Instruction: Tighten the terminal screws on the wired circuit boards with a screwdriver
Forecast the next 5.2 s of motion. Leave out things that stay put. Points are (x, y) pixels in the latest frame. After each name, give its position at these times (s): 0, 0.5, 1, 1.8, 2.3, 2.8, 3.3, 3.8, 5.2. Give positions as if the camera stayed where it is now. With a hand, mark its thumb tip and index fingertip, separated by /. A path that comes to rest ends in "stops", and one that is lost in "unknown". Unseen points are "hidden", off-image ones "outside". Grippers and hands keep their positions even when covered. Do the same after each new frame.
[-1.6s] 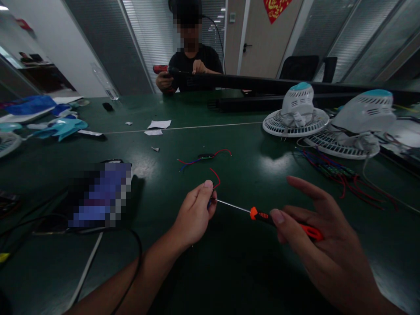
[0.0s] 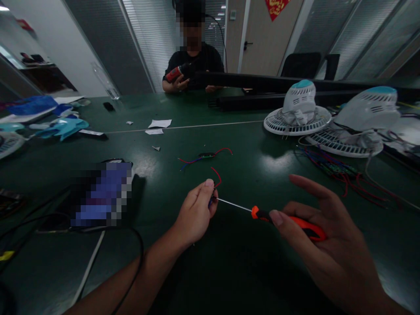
right hand: (274, 211)/(285, 179) (280, 207)/(281, 182) (276, 210)/(279, 184) (282, 209)/(281, 185) (280, 209)/(278, 187) (277, 212)/(283, 185) (298, 204)/(281, 185) (277, 207)/(282, 183) (283, 207)/(282, 186)

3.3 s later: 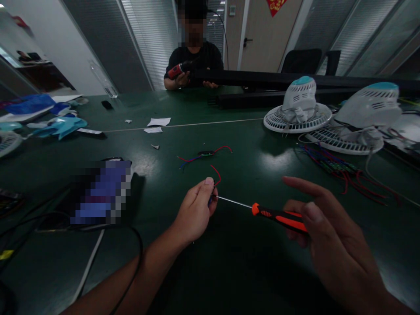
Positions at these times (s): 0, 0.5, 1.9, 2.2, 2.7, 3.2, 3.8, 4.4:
orange and black screwdriver: (264, 212) (263, 211) (263, 210) (264, 210) (263, 209) (263, 210) (262, 207) (254, 198)
small circuit board with red and blue wires: (212, 194) (212, 194) (212, 194) (212, 194) (211, 194) (210, 194) (209, 192) (208, 181)
left hand: (214, 176)/(218, 196) (214, 175)/(218, 196) (215, 177)/(219, 196) (215, 176)/(219, 196) (212, 174)/(217, 192) (209, 178)/(216, 190) (210, 184)/(215, 192) (218, 183)/(219, 189)
right hand: (298, 201)/(281, 182) (277, 205)/(282, 181) (283, 204)/(282, 184) (279, 208)/(286, 180) (289, 201)/(276, 188) (277, 205)/(280, 183) (275, 203)/(277, 184) (267, 192)/(264, 182)

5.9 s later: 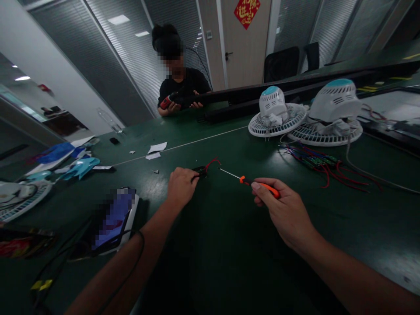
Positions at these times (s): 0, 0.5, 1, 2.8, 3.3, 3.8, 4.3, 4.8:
orange and black screwdriver: (247, 182) (247, 182) (248, 181) (302, 159) (287, 151) (220, 186) (233, 196) (233, 210)
small circuit board with red and blue wires: hidden hidden hidden hidden hidden (203, 195) (190, 195) (198, 200)
left hand: (197, 178)/(199, 176) (194, 160)/(196, 161) (199, 163)/(198, 164) (236, 220)/(232, 224) (236, 219)/(232, 223) (195, 186)/(213, 190) (186, 182)/(198, 196) (195, 186)/(203, 199)
right hand: (252, 183)/(251, 181) (252, 182)/(252, 182) (254, 181)/(253, 181) (299, 161)/(299, 153) (286, 152)/(289, 145) (205, 194)/(208, 187) (233, 204)/(228, 194) (235, 213)/(228, 209)

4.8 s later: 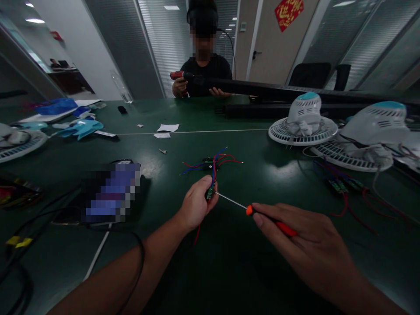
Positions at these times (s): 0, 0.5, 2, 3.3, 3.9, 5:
orange and black screwdriver: (255, 213) (259, 207) (255, 206) (257, 204) stops
right hand: (258, 216)/(247, 210) (270, 204)/(256, 197) (259, 203)/(254, 206) (272, 188)/(261, 188) (263, 196)/(264, 187) (263, 197)/(265, 186)

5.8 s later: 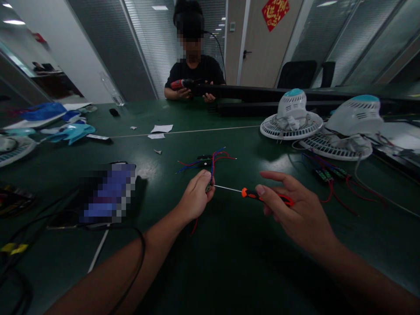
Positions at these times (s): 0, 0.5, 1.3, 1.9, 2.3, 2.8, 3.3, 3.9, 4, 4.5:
right hand: (257, 186)/(257, 176) (256, 186)/(261, 175) (257, 186)/(260, 175) (264, 181)/(259, 173) (258, 184)/(262, 172) (258, 186)/(264, 171) (260, 184)/(258, 175) (259, 184)/(260, 173) (262, 181)/(259, 173) (258, 185)/(258, 174)

